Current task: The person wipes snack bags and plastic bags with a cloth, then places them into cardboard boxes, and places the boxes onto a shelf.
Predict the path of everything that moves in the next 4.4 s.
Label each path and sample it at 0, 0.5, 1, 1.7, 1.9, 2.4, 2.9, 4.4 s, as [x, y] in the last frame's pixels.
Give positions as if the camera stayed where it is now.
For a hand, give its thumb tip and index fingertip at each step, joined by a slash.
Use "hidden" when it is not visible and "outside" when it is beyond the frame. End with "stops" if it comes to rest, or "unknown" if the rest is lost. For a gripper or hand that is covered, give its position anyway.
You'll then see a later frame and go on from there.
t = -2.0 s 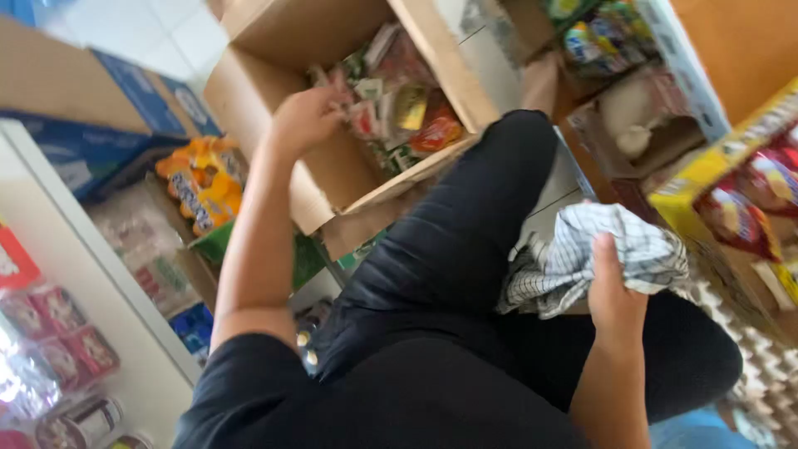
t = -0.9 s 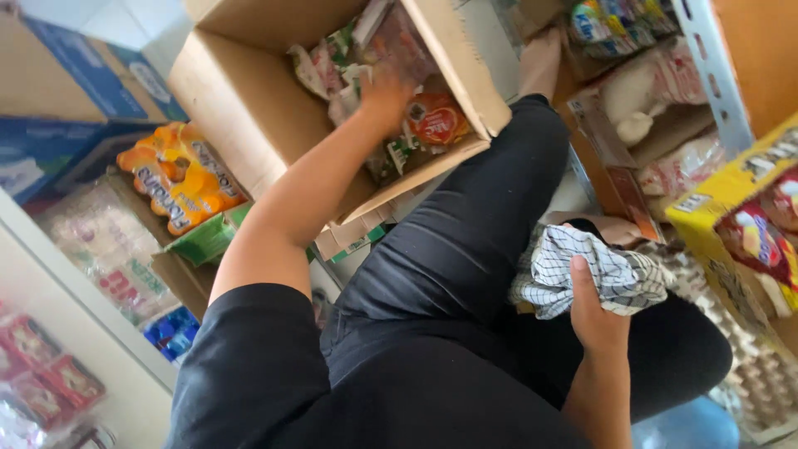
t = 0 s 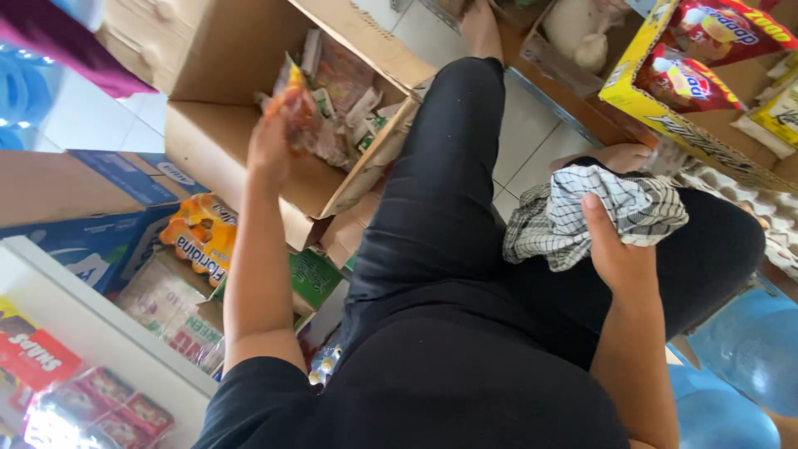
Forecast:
black-and-white checked cloth: [592, 215] [604, 214] [553, 181] [481, 167] [490, 161] [488, 161] [496, 157] [576, 161]
orange ABC packet: [295, 110] [381, 143] [381, 143] [385, 144] [358, 113] hidden hidden hidden
large Ajinomoto bag: hidden hidden hidden hidden hidden hidden [352, 135] [535, 134]
left hand: [289, 105]/[299, 99] [316, 105]/[314, 96] [355, 100]/[317, 70] [377, 159]/[378, 140] [341, 139]/[336, 125] [346, 171]/[336, 143] [340, 116]/[345, 103] [508, 192]/[527, 157]
right hand: [588, 200]/[580, 182] [624, 189]/[625, 175] [553, 160]/[560, 137] [457, 168]/[450, 156] [472, 158]/[467, 150] [471, 158]/[468, 151] [478, 151]/[477, 142] [526, 169]/[567, 126]

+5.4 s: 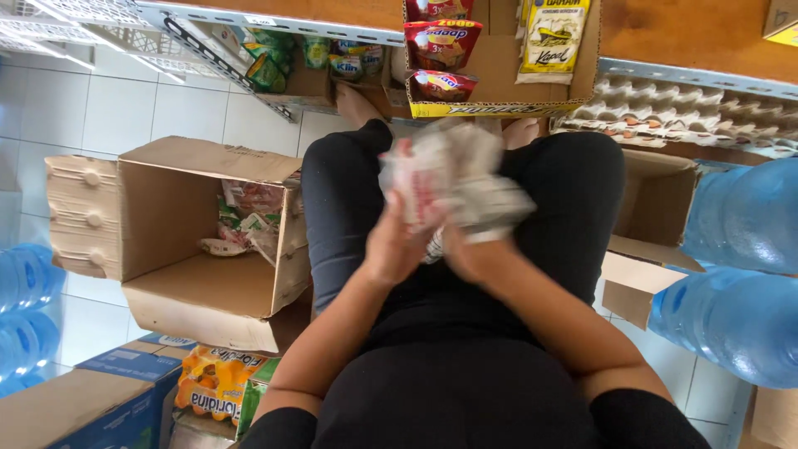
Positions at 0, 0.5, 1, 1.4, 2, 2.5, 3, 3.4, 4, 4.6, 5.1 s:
black-and-white checked cloth: [480, 193] [504, 169] [509, 230] [537, 249] [570, 113] [537, 111] [539, 119] [538, 125] [484, 222] [440, 242] [437, 236]
large Ajinomoto bag: [418, 181] [417, 207] [469, 166] [483, 240] [529, 59] [504, 34] [502, 38] [502, 30] hidden hidden hidden
left hand: [387, 190]/[402, 147] [353, 200]/[380, 156] [407, 198]/[434, 169] [463, 213]/[480, 203] [298, 216]/[304, 193] [289, 219]/[298, 201] [292, 220]/[300, 202] [279, 220]/[287, 203] [243, 258]/[235, 263] [269, 244]/[260, 236] [227, 257]/[212, 238]
right hand: [475, 200]/[471, 179] [504, 159]/[496, 140] [494, 213]/[510, 185] [513, 254]/[516, 209] [568, 51]/[589, 33] [528, 29]/[546, 26] [527, 19]/outside [540, 27]/[559, 2] [490, 207]/[490, 196] [431, 233]/[430, 224] [429, 228]/[427, 220]

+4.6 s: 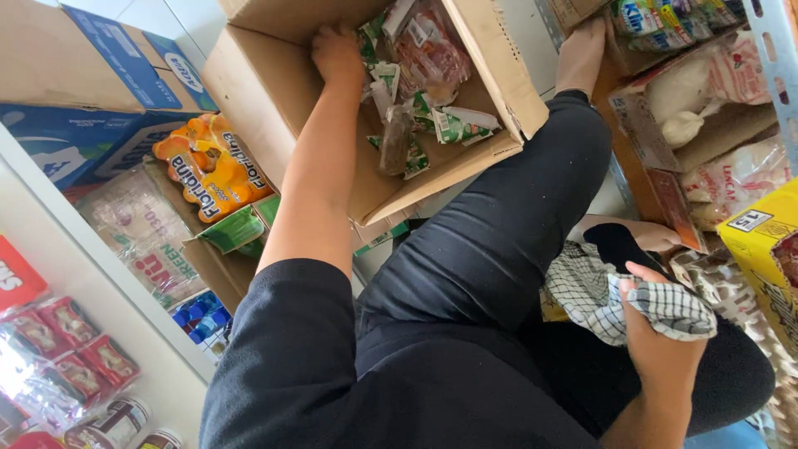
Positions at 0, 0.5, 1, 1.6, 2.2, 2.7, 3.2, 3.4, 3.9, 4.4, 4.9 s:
black-and-white checked cloth: [623, 299] [646, 307] [707, 315] [740, 350] [705, 324] [694, 310] [727, 307] [670, 311] [712, 338] [781, 378] [790, 405]
yellow-and-white Garam salt packet: hidden [374, 82] [633, 278] [633, 273] [635, 253] [621, 246] [586, 233] [606, 264] [691, 279] [721, 262] [770, 314]
left hand: [344, 47]/[342, 26] [358, 65]/[363, 23] [756, 325]/outside [691, 337]/[711, 290] [672, 320]/[686, 277] [643, 299]/[663, 265] [611, 291]/[642, 254] [602, 324]/[643, 294] [732, 370]/[787, 300] [783, 334]/[790, 268] outside
right hand: [624, 283]/[629, 273] [647, 292]/[650, 281] [646, 305]/[651, 268] [732, 321]/[726, 320] [688, 307]/[691, 284] [708, 292]/[696, 269] [692, 297]/[756, 261] [742, 272]/[712, 234] [695, 314]/[712, 297] [720, 374]/outside [781, 402]/outside

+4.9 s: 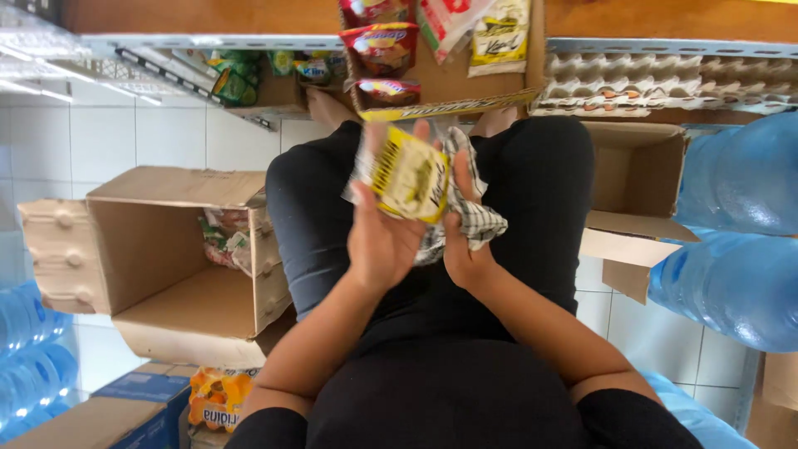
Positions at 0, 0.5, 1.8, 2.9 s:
black-and-white checked cloth: [464, 206] [449, 188] [513, 91] [500, 93]
large Ajinomoto bag: [449, 19] [449, 19] outside [447, 55]
yellow-and-white Garam salt packet: [405, 175] [499, 5] [522, 20] [522, 20]
left hand: [353, 183]/[383, 128] outside [325, 144]/[332, 135] [400, 69]/[395, 55]
right hand: [445, 213]/[455, 160] [449, 174]/[438, 175] outside [502, 68]/[501, 38]

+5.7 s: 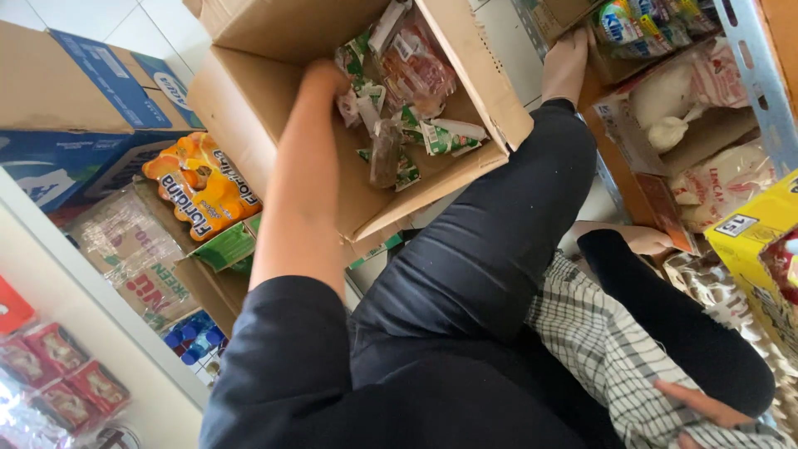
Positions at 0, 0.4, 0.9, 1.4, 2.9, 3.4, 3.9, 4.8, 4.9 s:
black-and-white checked cloth: [611, 355] [649, 350] [665, 314] [630, 312] [744, 294] [678, 296] [698, 372] [727, 339] [720, 339]
small Ajinomoto bag: [349, 107] [423, 153] [693, 278] [664, 278] [622, 290] [654, 245] [713, 309] [702, 361] [707, 340]
left hand: [344, 86]/[337, 77] [394, 135]/[393, 127] [677, 297]/[689, 276] [673, 291]/[682, 276] [663, 253]/[676, 255] [658, 200]/[708, 179] [693, 301]/[685, 233] [715, 349]/[724, 309] [728, 326]/[731, 279]
right hand: [763, 406]/[752, 372] [661, 362]/[655, 322] [696, 288]/[703, 272] [691, 294]/[666, 273] [731, 273]/outside [579, 349]/[621, 323] [762, 363]/[746, 313] [784, 342]/[760, 292] [793, 353]/[778, 311]

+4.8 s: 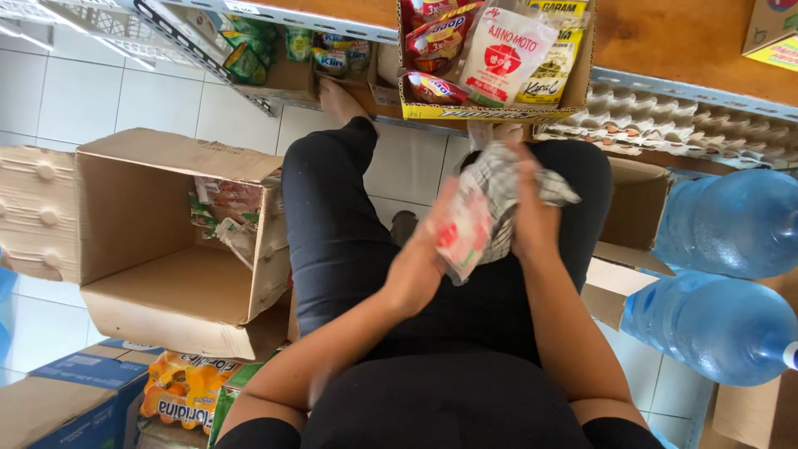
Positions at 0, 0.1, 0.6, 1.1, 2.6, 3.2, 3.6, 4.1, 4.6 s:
black-and-white checked cloth: [514, 193] [512, 197] [518, 228] [527, 156] [399, 226] [433, 213] [400, 220] [391, 218] [386, 219]
small Ajinomoto bag: [461, 231] [446, 216] [521, 171] [468, 101] [458, 96] [441, 93] [439, 102] [509, 27] [487, 29]
left hand: [432, 221]/[453, 186] [413, 204]/[434, 168] [480, 275]/[523, 201] [448, 198]/[442, 153] [406, 188]/[426, 162] [448, 191]/[449, 139] [413, 193]/[424, 173] [424, 204]/[419, 174] [418, 204]/[413, 174]
right hand: [526, 166]/[506, 146] [544, 166]/[530, 145] [531, 214]/[540, 198] [538, 80]/[534, 68] [487, 75]/[490, 68] [444, 83]/[462, 90] [438, 118]/[473, 104] [536, 21]/[540, 10] [512, 5]/outside

